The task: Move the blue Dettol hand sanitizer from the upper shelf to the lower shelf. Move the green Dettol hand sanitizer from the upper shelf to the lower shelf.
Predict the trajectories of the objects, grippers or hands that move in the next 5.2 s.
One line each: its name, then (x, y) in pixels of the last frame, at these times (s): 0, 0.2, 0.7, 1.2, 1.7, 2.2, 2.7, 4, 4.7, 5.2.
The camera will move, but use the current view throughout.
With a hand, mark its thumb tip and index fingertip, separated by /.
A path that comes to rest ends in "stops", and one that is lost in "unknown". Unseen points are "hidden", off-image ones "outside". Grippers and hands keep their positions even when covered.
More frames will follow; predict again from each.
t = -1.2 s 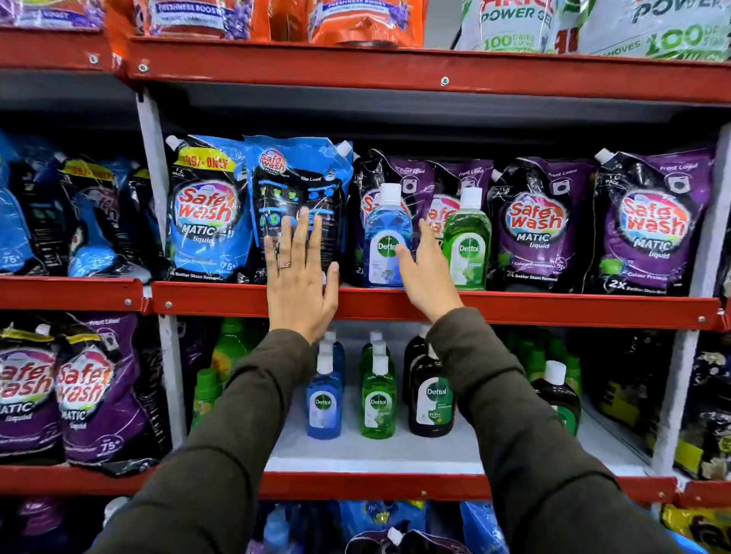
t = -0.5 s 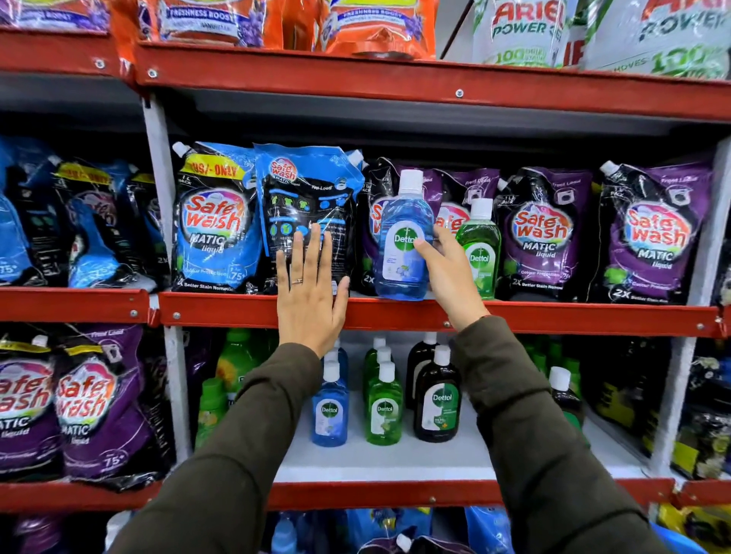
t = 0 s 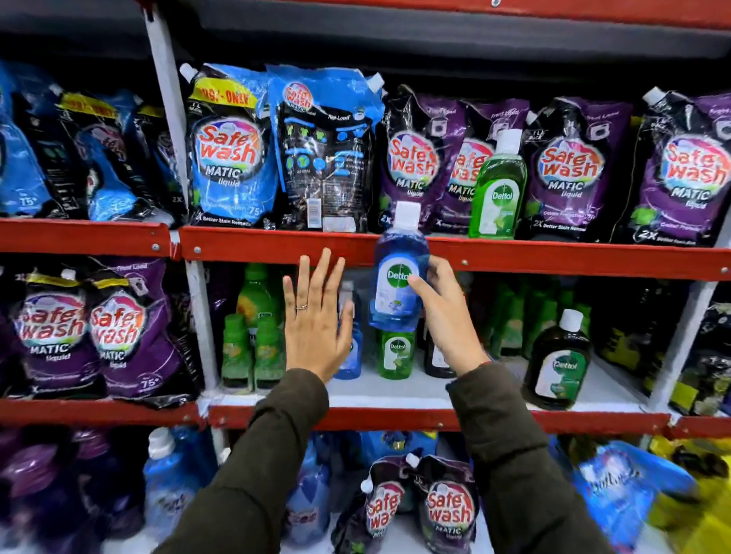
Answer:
blue Dettol bottle: (399, 274) (357, 363) (331, 398) (326, 394) (327, 388) stops
green Dettol bottle: (498, 191) (498, 191) (498, 191) (498, 191) (498, 191) (498, 191) (521, 218) (411, 383) (391, 393) (390, 393)
left hand: (344, 299)/(335, 255) (305, 391)/(298, 353) (306, 424)/(296, 400) (304, 425)/(295, 401) (372, 366)/(364, 330) (422, 274)/(408, 235) (421, 275)/(409, 235) (376, 429)/(362, 394) (378, 448)/(361, 413) (386, 443)/(360, 413)
right hand: (411, 277)/(413, 261) (370, 370)/(371, 355) (342, 400)/(347, 383) (336, 396)/(340, 379) (415, 338)/(421, 319) (485, 235)/(507, 210) (488, 224)/(491, 208) (415, 386)/(417, 366) (397, 395)/(402, 378) (519, 368)/(543, 356)

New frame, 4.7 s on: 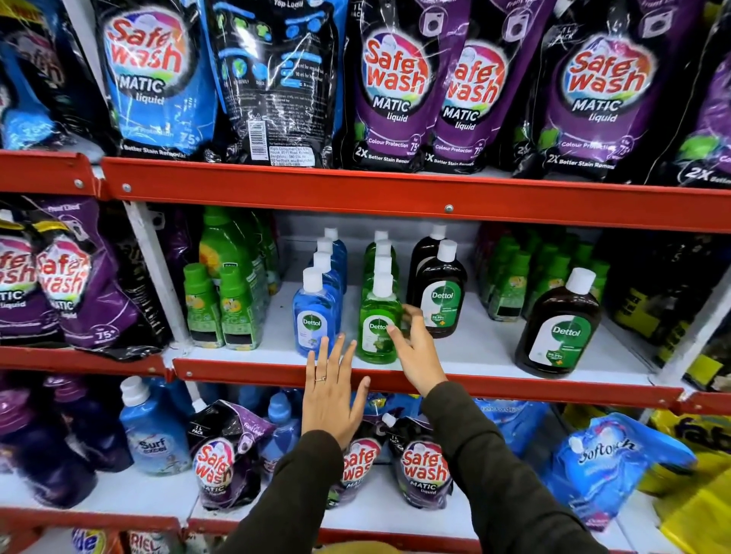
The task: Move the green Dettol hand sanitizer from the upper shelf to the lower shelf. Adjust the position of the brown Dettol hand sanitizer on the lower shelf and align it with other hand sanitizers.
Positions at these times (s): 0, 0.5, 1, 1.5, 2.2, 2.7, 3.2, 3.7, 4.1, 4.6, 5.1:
brown Dettol bottle: (559, 328) (559, 328) (563, 330) (488, 310) (448, 318) stops
left hand: (365, 377)/(350, 342) (371, 374)/(349, 341) (374, 374)/(347, 342) (372, 374)/(347, 340) (385, 382)/(360, 340) (447, 321)/(416, 308) (422, 341)/(409, 312) (364, 314)/(353, 300) (365, 312)/(363, 297) (356, 327)/(349, 305) (291, 306)/(306, 304)
right hand: (389, 327)/(396, 309) (533, 306)/(566, 294) (549, 332)/(570, 320) (475, 317)/(495, 297) (436, 326)/(453, 305) (480, 320)/(466, 310) (482, 332)/(479, 314) (400, 323)/(402, 306) (395, 319)/(400, 301) (396, 327)/(404, 310) (324, 314)/(326, 307)

